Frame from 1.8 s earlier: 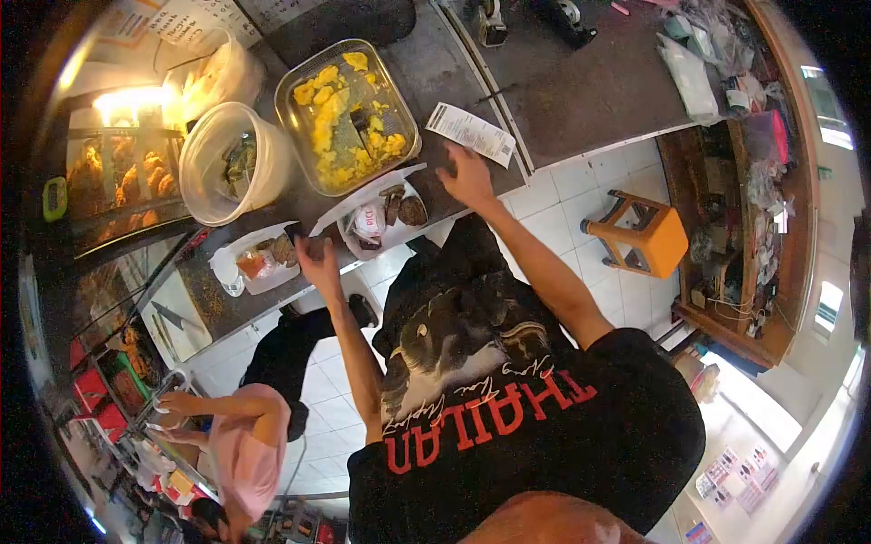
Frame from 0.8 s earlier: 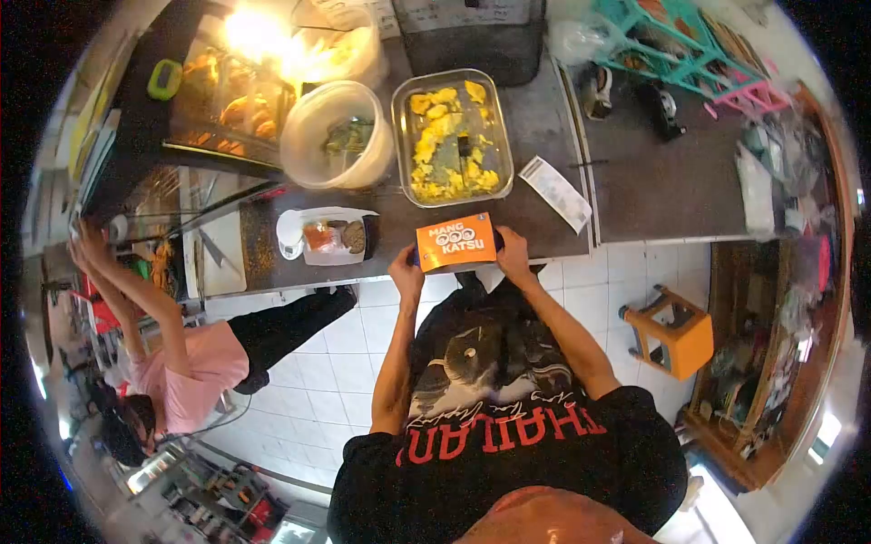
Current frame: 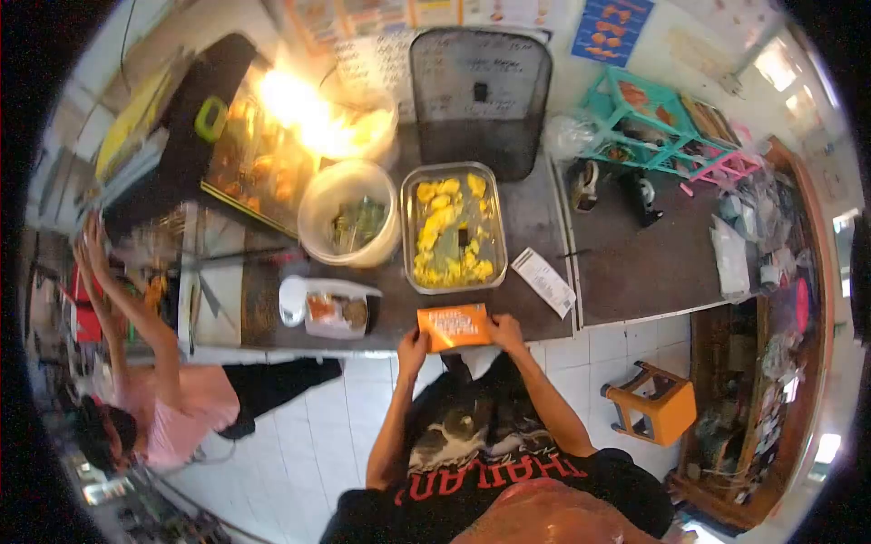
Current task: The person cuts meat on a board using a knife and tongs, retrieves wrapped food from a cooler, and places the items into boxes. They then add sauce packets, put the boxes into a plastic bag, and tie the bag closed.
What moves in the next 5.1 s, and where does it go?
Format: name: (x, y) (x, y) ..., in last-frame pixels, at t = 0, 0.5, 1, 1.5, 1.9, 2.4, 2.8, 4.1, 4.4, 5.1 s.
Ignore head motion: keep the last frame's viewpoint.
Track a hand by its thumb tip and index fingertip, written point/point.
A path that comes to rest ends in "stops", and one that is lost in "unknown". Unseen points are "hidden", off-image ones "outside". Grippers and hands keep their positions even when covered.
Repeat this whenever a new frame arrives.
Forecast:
orange Mang Katsu box: (453, 328) (453, 329) (454, 330) (450, 328) (452, 327) (456, 325) (459, 320) (468, 312) (470, 314) (475, 316)
left hand: (425, 332)/(426, 329) (427, 334)/(432, 337) (428, 338)/(417, 327) (434, 353)/(436, 312) (432, 346)/(443, 315) (447, 346)/(457, 332) (452, 340)/(462, 328) (470, 333)/(472, 319) (475, 335)/(476, 323) (477, 339)/(477, 325)
right hand: (483, 320)/(490, 324) (480, 322)/(490, 324) (484, 326)/(487, 318) (473, 352)/(460, 316) (474, 347)/(461, 320) (506, 349)/(501, 339) (631, 205)/(645, 203) (655, 225)/(654, 227) (623, 256)/(620, 258) (486, 337)/(487, 340)

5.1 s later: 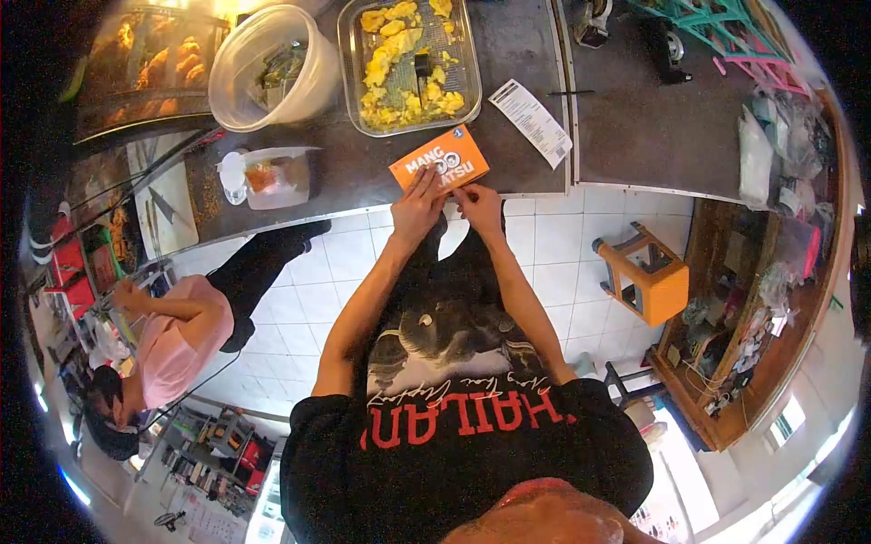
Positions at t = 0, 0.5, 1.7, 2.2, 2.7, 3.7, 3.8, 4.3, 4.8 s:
orange Mang Katsu box: (440, 163) (455, 160) (560, 150) stops
orange Mang Katsu box: (278, 178) (278, 178) (324, 179) (393, 183) (397, 186) (388, 176) (388, 177) (389, 180) (394, 184)
left hand: (441, 194)/(440, 176) (440, 198)/(435, 148) (299, 209)/(294, 205) (349, 206)/(338, 195) (356, 211)/(351, 198) (333, 200)/(342, 194) (323, 194)/(322, 189) (353, 180)/(355, 179) (361, 188)/(355, 182)
right hand: (455, 188)/(458, 192) (489, 221)/(500, 214) (369, 182)/(372, 170) (442, 172)/(453, 157) (449, 178)/(448, 167) (430, 166)/(442, 164) (433, 165)/(446, 161) (431, 164)/(444, 171) (428, 171)/(447, 154)

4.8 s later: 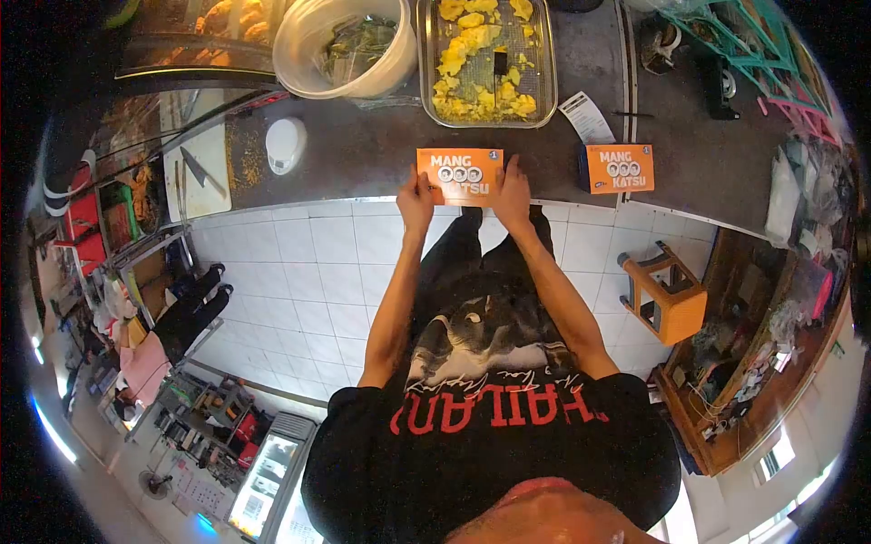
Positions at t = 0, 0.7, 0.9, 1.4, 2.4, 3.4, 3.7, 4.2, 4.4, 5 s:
orange Mang Katsu box: (460, 177) (458, 179) (460, 180) (469, 176) (597, 136) (499, 154) (474, 163) (477, 176) (494, 186) (701, 232)
left hand: (425, 175)/(417, 168) (441, 204)/(431, 155) (428, 206)/(433, 153) (435, 201)/(444, 184) (469, 185)/(482, 172) (468, 186)/(467, 176) (465, 187)/(463, 179) (461, 191)/(466, 165) (461, 190)/(470, 146) (623, 212)/(646, 177)
right hand: (498, 169)/(517, 155) (478, 203)/(474, 158) (491, 208)/(469, 169) (494, 201)/(484, 187) (744, 104)/(734, 106) (529, 192)/(526, 201) (477, 180)/(481, 189) (499, 195)/(499, 203) (530, 230)/(526, 237) (661, 227)/(662, 218)

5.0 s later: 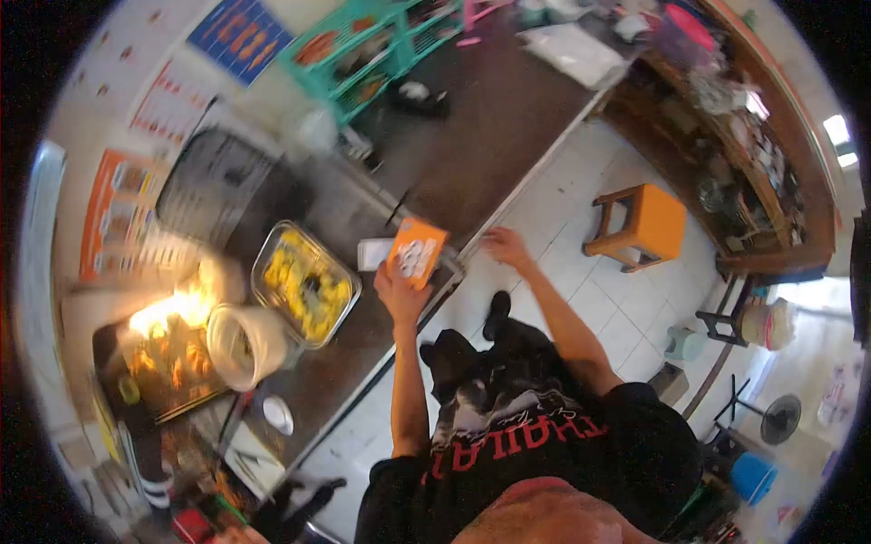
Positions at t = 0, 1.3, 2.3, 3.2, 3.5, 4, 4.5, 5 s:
orange Mang Katsu box: (415, 253) (454, 151) stops
clear plastic bag: (572, 54) (572, 52) (608, 7) (608, 19) (613, 14) (581, 27) (601, 41) (587, 46)
left hand: (424, 285)/(398, 257) (512, 216)/(498, 231) (590, 2)/(585, 3) (581, 31)/(583, 31) (605, 13)/(602, 18) (604, 26)/(605, 30) (599, 51)/(600, 57) (567, 57)/(565, 51)
right hand: (483, 242)/(482, 234) (567, 49)/(565, 48) outside outside (626, 4)/outside (612, 29)/(608, 28) (601, 26)/(600, 24) (583, 20)/(577, 15)

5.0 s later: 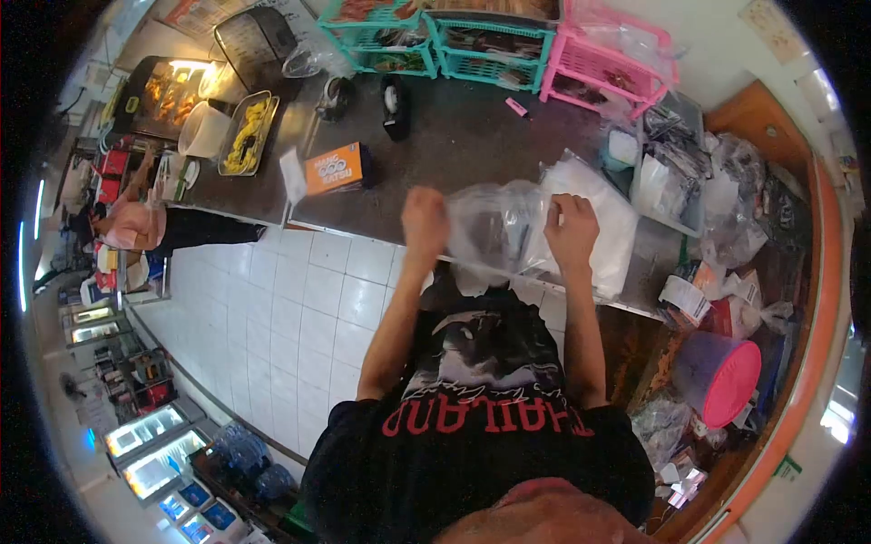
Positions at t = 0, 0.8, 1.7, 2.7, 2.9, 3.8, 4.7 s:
orange Mang Katsu box: (333, 167) (333, 167) (362, 160) (437, 223) (443, 216) (466, 191) (461, 187)
clear plastic bag: (494, 228) (449, 266) (302, 228) (454, 206) (449, 193) (462, 199) (477, 196)
left hand: (439, 208)/(442, 202) (392, 273)/(401, 268) (288, 242)/(296, 239) (407, 212)/(414, 212) (413, 214)/(414, 209) (415, 192)/(414, 188) (453, 210)/(436, 188)
right hand: (547, 207)/(551, 194) (514, 224)/(507, 219) (362, 181)/(354, 137) (444, 236)/(429, 199) (450, 230)/(438, 199) (452, 233)/(456, 220) (467, 207)/(480, 182)

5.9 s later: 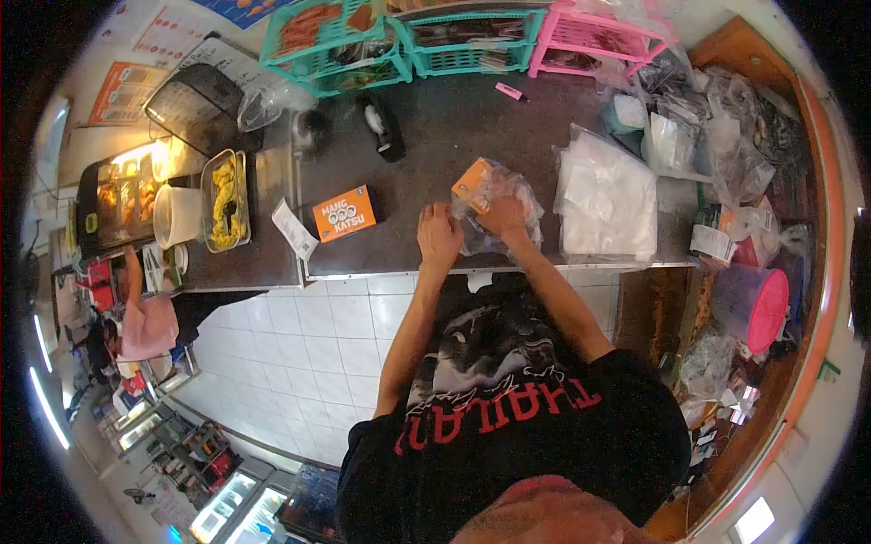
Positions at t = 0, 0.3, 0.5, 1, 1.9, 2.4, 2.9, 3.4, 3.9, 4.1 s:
orange Mang Katsu box: (344, 214) (344, 214) (344, 214) (344, 214) (344, 214) (344, 214) (344, 214) (344, 214) (322, 201) (348, 236)
orange Mang Katsu box: (486, 190) (491, 188) (493, 199) (515, 207) (505, 206) (513, 197) (468, 210) (437, 220) stops
clear plastic bag: (501, 211) (507, 207) (503, 210) (516, 219) (516, 215) (513, 213) (469, 215) (407, 237) (420, 235) (457, 213)
left hand: (450, 217)/(447, 208) (468, 225)/(472, 223) (456, 213)/(461, 210) (464, 259)/(469, 246) (492, 235)/(500, 238) (501, 258)/(509, 246) (414, 233)/(422, 232) (389, 260)/(385, 245) (373, 250)/(387, 243) (360, 234)/(368, 216)
right hand: (479, 214)/(493, 175) (484, 202)/(500, 169) (492, 216)/(494, 184) (513, 225)/(511, 202) (514, 230)/(510, 198) (508, 212)/(516, 178) (466, 231)/(456, 205) (327, 224)/(307, 191) (328, 229)/(284, 191) (364, 265)/(313, 219)

